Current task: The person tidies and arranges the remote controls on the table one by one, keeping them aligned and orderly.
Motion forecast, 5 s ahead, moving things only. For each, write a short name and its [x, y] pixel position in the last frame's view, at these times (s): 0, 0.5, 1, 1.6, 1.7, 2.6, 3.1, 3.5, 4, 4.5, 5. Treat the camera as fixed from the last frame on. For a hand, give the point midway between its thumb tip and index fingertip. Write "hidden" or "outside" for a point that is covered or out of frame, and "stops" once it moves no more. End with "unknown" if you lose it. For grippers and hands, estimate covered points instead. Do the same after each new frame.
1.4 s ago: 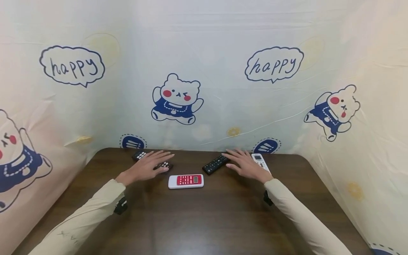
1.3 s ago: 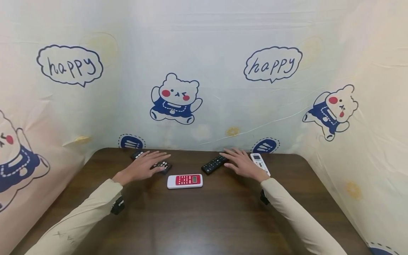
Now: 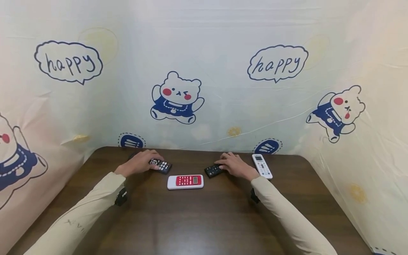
slim black remote: [219, 167] [225, 168] [230, 173] [233, 175] [233, 176] [230, 184] stops
right hand: [212, 166] [216, 165] [221, 166] [229, 166] [229, 167] [227, 176] [227, 176] [227, 176] [231, 174] [247, 161] [256, 158]

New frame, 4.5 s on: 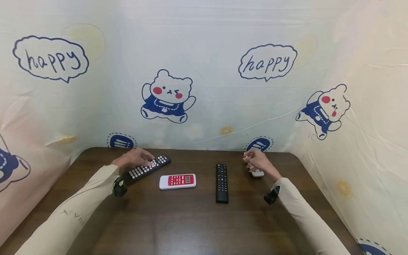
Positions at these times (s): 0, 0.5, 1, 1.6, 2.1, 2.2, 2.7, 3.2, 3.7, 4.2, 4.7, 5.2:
white remote: [254, 165] [254, 164] [254, 164] [254, 164] [253, 165] [252, 164] [250, 165] [248, 166] [245, 169] [241, 174] [239, 176] [239, 180]
right hand: [239, 159] [248, 156] [249, 156] [248, 159] [249, 159] [250, 160] [247, 160] [246, 161] [242, 163] [238, 168] [236, 170] [236, 174]

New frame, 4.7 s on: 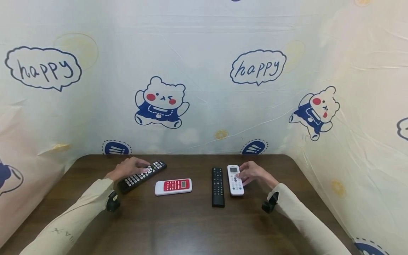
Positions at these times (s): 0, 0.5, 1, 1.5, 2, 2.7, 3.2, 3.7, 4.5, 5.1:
left hand: [142, 169] [141, 171] [141, 173] [146, 163] [156, 162] [164, 171] [169, 182] [170, 187] stops

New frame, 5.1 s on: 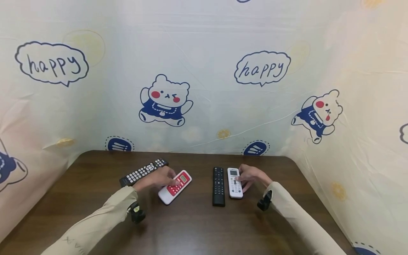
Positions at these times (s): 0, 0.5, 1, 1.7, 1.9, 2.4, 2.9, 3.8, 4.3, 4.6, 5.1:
red and white remote: [175, 187] [180, 182] [188, 179] [198, 180] stops
left hand: [171, 183] [173, 175] [181, 167] [190, 170] [188, 171] [188, 173] [189, 173] [189, 174] [185, 172] [182, 169] [173, 162]

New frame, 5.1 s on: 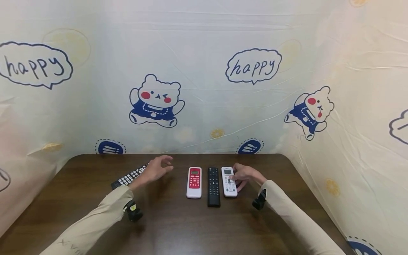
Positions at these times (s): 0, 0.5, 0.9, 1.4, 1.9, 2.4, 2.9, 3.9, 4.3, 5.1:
black remote with white buttons: [136, 176] [136, 176] [136, 176] [137, 176] [137, 176] [138, 176] [139, 177] [147, 170] [150, 171] [156, 173]
left hand: [166, 164] [152, 162] [139, 166] [135, 170] [134, 171] [135, 172] [137, 170] [143, 161] [144, 162] [149, 165]

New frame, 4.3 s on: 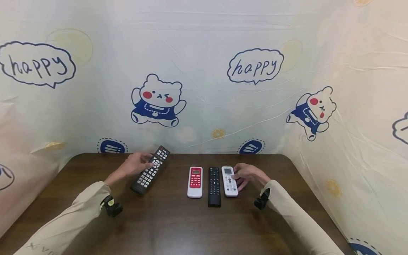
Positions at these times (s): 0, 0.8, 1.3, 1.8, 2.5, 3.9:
black remote with white buttons: [151, 170] [157, 172] [160, 176] [164, 177] [168, 179] [175, 184]
left hand: [146, 162] [150, 164] [153, 167] [157, 169] [161, 170] [166, 176]

